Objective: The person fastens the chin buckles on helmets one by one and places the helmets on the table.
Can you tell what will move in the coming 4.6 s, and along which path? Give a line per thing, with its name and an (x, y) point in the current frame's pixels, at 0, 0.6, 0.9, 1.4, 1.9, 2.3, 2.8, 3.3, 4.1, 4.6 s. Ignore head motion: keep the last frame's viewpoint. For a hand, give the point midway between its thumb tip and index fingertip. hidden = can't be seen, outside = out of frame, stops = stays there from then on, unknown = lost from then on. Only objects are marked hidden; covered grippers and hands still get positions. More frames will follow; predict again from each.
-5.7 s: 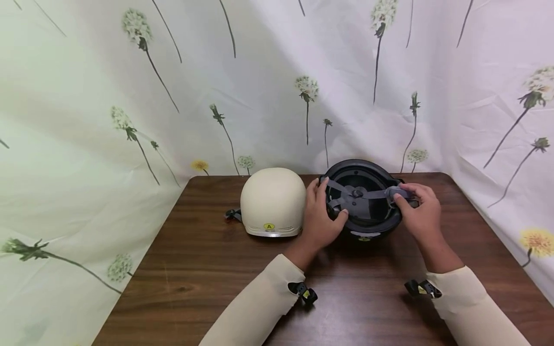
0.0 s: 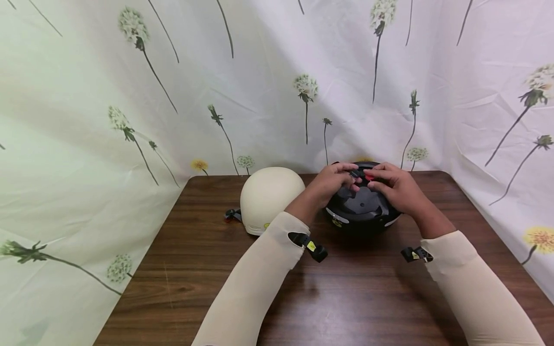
left hand: (346, 173) (346, 173) (349, 176) (352, 179) (354, 175) (357, 176) (358, 178) (357, 180) (354, 178) (346, 179)
right hand: (355, 178) (360, 182) (360, 178) (362, 174) (364, 175) (362, 177) (362, 178) (363, 176) (364, 173) (370, 177)

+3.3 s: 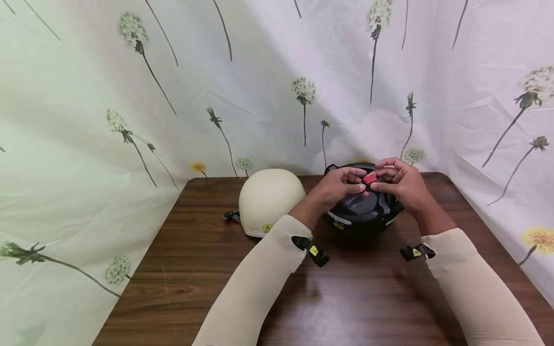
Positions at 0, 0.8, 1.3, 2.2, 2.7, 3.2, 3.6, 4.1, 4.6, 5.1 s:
left hand: (354, 181) (351, 179) (343, 181) (320, 178) stops
right hand: (361, 177) (362, 175) (368, 179) (380, 186) (388, 181) (398, 179) (395, 187) (389, 188) (383, 184) (382, 182)

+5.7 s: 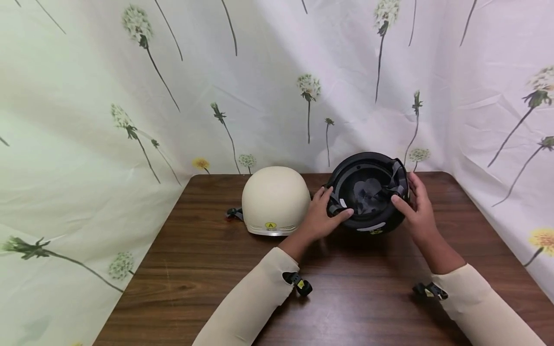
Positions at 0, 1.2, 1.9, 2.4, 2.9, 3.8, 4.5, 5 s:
left hand: (329, 198) (334, 199) (361, 210) (366, 202) (369, 204) (364, 208) (355, 202) (351, 201)
right hand: (390, 184) (398, 192) (395, 190) (391, 189) (389, 189) (387, 192) (385, 193) (390, 193)

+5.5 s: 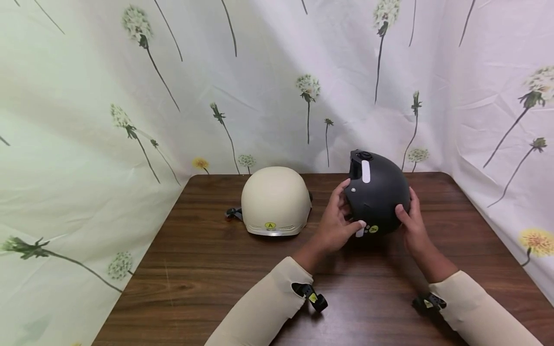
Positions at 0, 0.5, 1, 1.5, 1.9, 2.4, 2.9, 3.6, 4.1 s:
black helmet: (377, 193) (376, 193) (374, 193) (374, 193) (371, 194) (367, 195) (366, 196) (361, 200) (358, 204)
left hand: (346, 200) (343, 200) (338, 204) (337, 204) (335, 206) (333, 206) (331, 207) (328, 213) (327, 213)
right hand: (390, 191) (389, 191) (388, 190) (388, 192) (386, 190) (381, 189) (377, 192) (374, 196) (371, 199)

